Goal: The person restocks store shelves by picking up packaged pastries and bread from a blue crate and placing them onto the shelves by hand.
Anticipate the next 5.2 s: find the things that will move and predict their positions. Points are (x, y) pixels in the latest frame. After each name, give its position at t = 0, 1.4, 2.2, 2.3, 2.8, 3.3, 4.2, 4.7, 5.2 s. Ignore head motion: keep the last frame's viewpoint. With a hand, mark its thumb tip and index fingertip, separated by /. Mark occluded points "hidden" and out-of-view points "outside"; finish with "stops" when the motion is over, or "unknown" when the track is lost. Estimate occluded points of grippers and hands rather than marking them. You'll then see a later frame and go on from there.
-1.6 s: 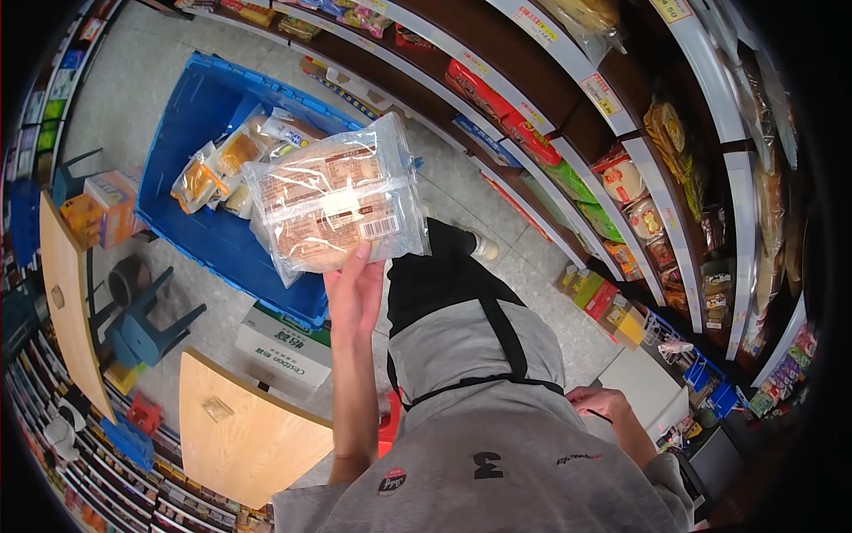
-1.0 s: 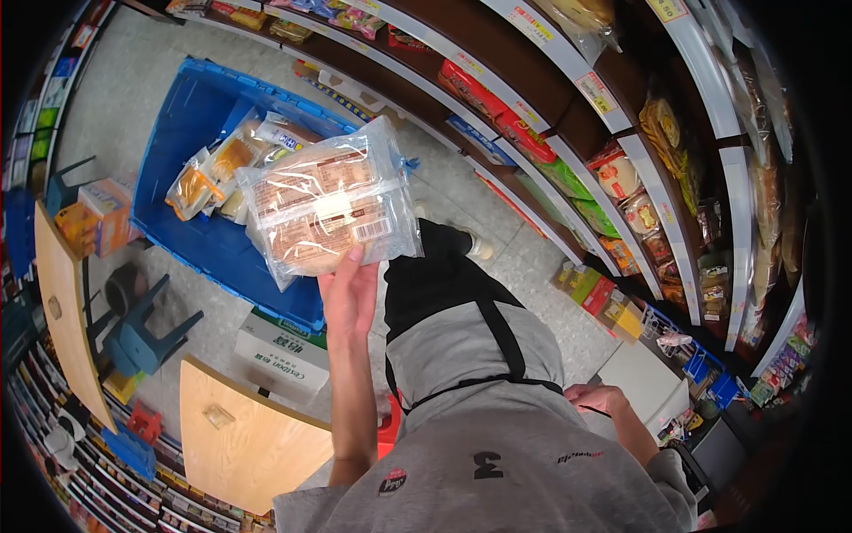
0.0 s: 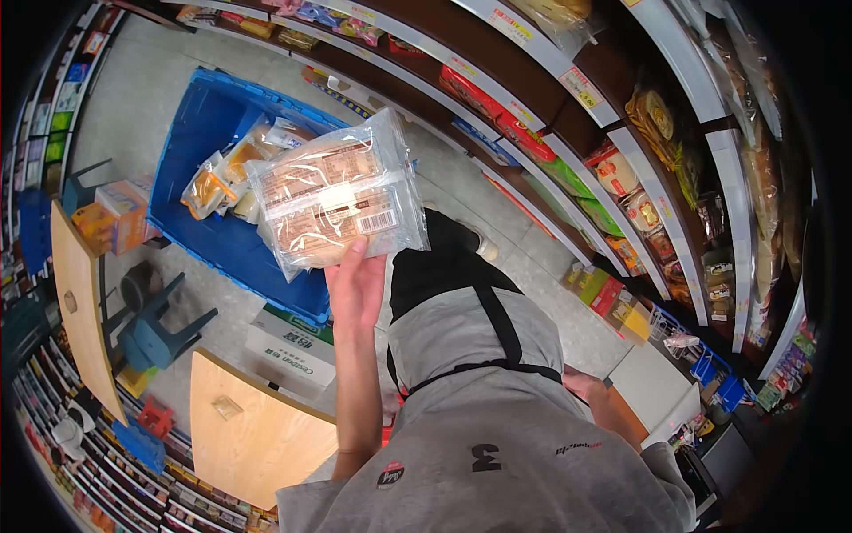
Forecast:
swirl bread pack with orange label: (337, 196) (431, 220) (381, 15) outside outside stops
round yellow pastry in clear wrapper: (559, 12) (559, 12) (559, 12) (559, 12) (559, 12) (540, 11) (391, 145) (364, 151) hidden
spiral bread pack with cartoon logo: hidden hidden hidden hidden hidden hidden outside (527, 3) (420, 90)
left hand: (361, 239)/(340, 206) (401, 251)/(420, 210) (348, 195)/(337, 168) (342, 198)/(335, 174) (366, 113)/(369, 111) (518, 6)/(508, 10) (382, 153)/(365, 138) (343, 153)/(339, 134) (378, 110)/(405, 102)
right hand: (548, 377)/(542, 369) (534, 255)/(514, 225) (420, 23)/(417, 21) (406, 1)/(401, 2) (460, 62)/(459, 59) (571, 35)/(539, 31) (555, 36)/outside (585, 56)/(577, 24) (425, 165)/(415, 124)

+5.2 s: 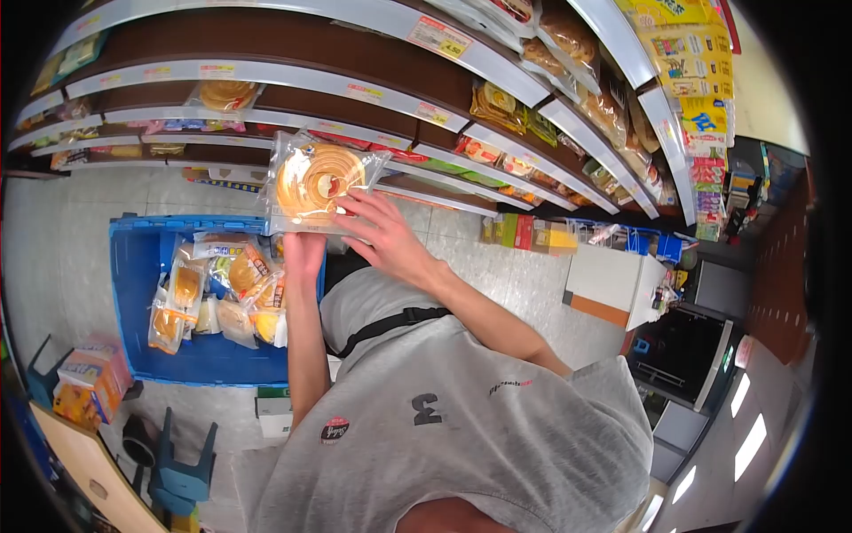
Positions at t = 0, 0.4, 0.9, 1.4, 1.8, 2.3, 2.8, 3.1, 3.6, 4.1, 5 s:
spiral bread pack with cartoon logo: (321, 183) (315, 192) (308, 269) (281, 278) (272, 249) (286, 254) (322, 280) (336, 316) (308, 343) (274, 368) (263, 346)
swirl bread pack with orange label: hidden hidden (374, 25) (336, 61) (303, 292) (327, 282) (356, 303) (386, 331) (355, 316) (316, 360) (283, 284)
left hand: (293, 207)/(308, 189) (280, 215)/(292, 195) (284, 296)/(289, 269) (263, 312)/(265, 287) (267, 291)/(272, 267) (290, 310)/(296, 288) (333, 332)/(337, 304) (347, 360)/(345, 333) (320, 366)/(314, 335) (282, 392)/(280, 358) (260, 381)/(253, 348)
right hand: (354, 240)/(337, 218) (412, 149)/(414, 131) (380, 43)/(399, 11) (394, 73)/(389, 59) (362, 295)/(339, 297) (377, 274)/(361, 268) (427, 246)/(414, 233) (434, 309)/(413, 294) (399, 288)/(378, 275) (346, 333)/(326, 304) (311, 248)/(295, 239)

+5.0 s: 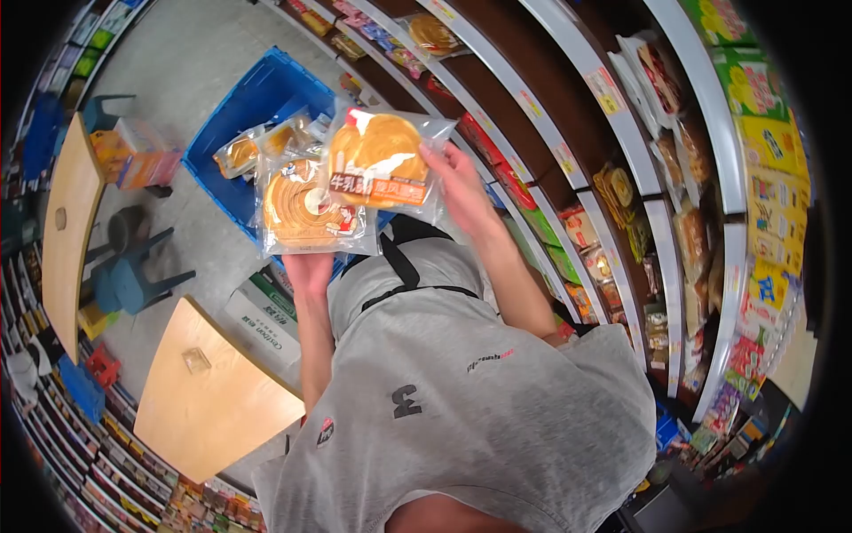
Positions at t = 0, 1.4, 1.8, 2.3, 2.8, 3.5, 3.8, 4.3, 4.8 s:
spiral bread pack with cartoon logo: (314, 204) (314, 190) (321, 189) (340, 191) (353, 195) (354, 195) (349, 193) (338, 212) (345, 242)
swirl bread pack with orange label: (382, 159) (421, 82) (420, 77) (431, 84) (433, 89) (388, 113) (396, 103) (432, 110) (437, 39)
left hand: (285, 225)/(305, 199) (286, 218)/(300, 187) (287, 219)/(305, 190) (299, 220)/(320, 190) (313, 218)/(334, 193) (323, 213)/(338, 187) (322, 213)/(335, 190) (311, 239)/(327, 209) (315, 272)/(330, 242)
right hand: (426, 149)/(416, 141) (464, 76)/(446, 75) (467, 75)/(447, 74) (476, 89)/(458, 86) (481, 93)/(463, 87) (448, 97)/(421, 91) (453, 91)/(426, 85) (474, 105)/(457, 106) (472, 50)/(466, 48)

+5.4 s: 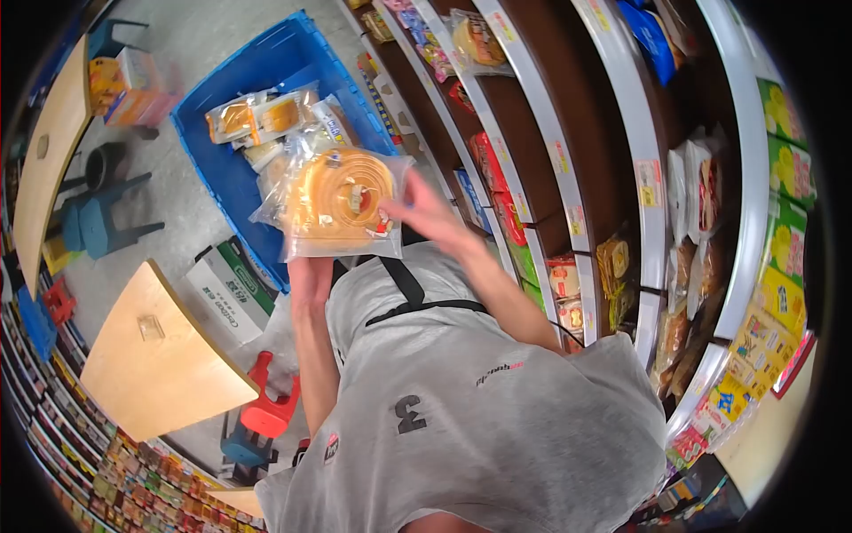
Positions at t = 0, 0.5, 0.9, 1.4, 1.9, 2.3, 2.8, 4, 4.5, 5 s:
round yellow pastry in clear wrapper: hidden (345, 212) (352, 223) (358, 219) (365, 207) (360, 228) (310, 312) (292, 323) (356, 250) (476, 82)
spiral bread pack with cartoon logo: (345, 201) (474, 142) hidden hidden hidden hidden hidden hidden hidden hidden
left hand: (296, 226)/(307, 203) (303, 221)/(307, 200) (307, 232)/(328, 214) (313, 217)/(320, 201) (317, 198)/(324, 192) (305, 203)/(304, 206) (277, 271)/(293, 264) (236, 321)/(258, 299) (312, 244)/(314, 227) (339, 227)/(343, 214)
right hand: (389, 194)/(389, 164) (496, 155)/(485, 147) (547, 123)/(542, 112) (534, 75)/(530, 67) (528, 52)/(524, 47) (540, 78)/(542, 75) (390, 205)/(384, 191) (312, 295)/(314, 294) (387, 236)/(379, 220) (501, 103)/(492, 94)

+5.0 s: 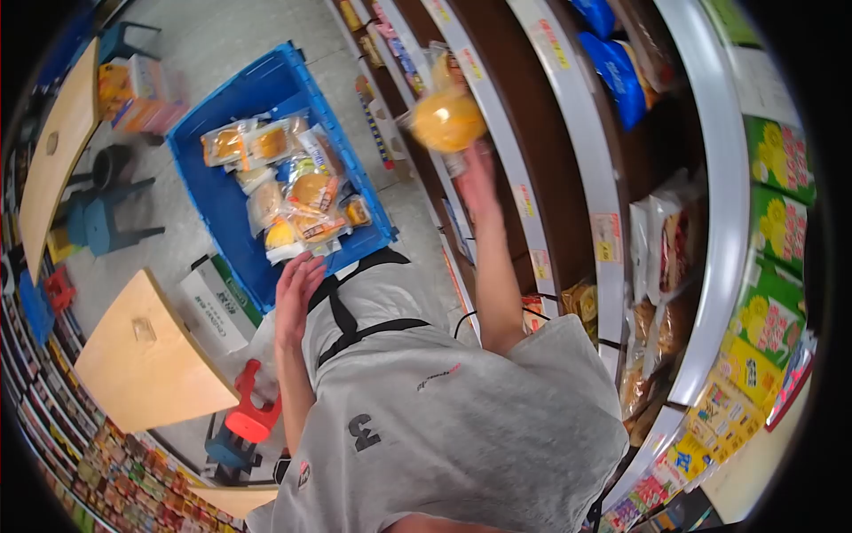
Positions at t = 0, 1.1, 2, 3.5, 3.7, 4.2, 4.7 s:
swirl bread pack with orange label: (319, 224) (316, 223) (302, 216) (452, 75) stops
swirl bread pack with orange label: (313, 192) (313, 192) hidden (322, 203) (324, 201) (310, 201) (400, 116)
left hand: (302, 265)/(309, 252) (295, 216)/(293, 213) (275, 228)/(274, 228) (314, 223)/(299, 228) (313, 221)/(304, 226) (286, 214)/(291, 222) (276, 226)/(282, 229)
right hand: (470, 144)/(464, 133) (496, 147)/(501, 145) (320, 212)/(329, 177) (338, 247)/(339, 240) unknown

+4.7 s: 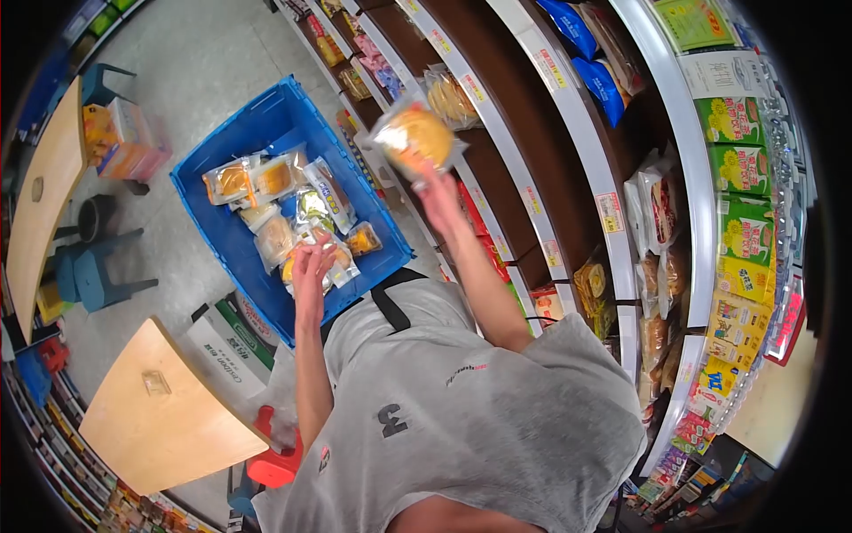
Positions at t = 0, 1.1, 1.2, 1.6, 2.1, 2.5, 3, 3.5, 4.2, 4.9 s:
swirl bread pack with orange label: (415, 139) (438, 100) stops
spiral bread pack with cartoon logo: (274, 241) (274, 241) (274, 241) (274, 241) (267, 234) (348, 239) (489, 200) hidden hidden hidden
left hand: (316, 248)/(321, 252) (305, 287)/(295, 285) (298, 282)/(278, 286) (302, 281)/(281, 278) (247, 265)/(256, 248) (312, 260)/(313, 231) (391, 243)/(392, 225) (460, 161)/(479, 137) (472, 143)/(475, 107) (334, 232)/(329, 215)
right hand: (429, 165)/(419, 158) (459, 147)/(463, 150) (416, 173)/(422, 172) (281, 241)/(294, 222) (290, 252)/(276, 233) (394, 252)/(400, 232) (494, 224)/(491, 214) (525, 176)/(522, 165) (520, 136)/(515, 132) (515, 159)/(513, 156)

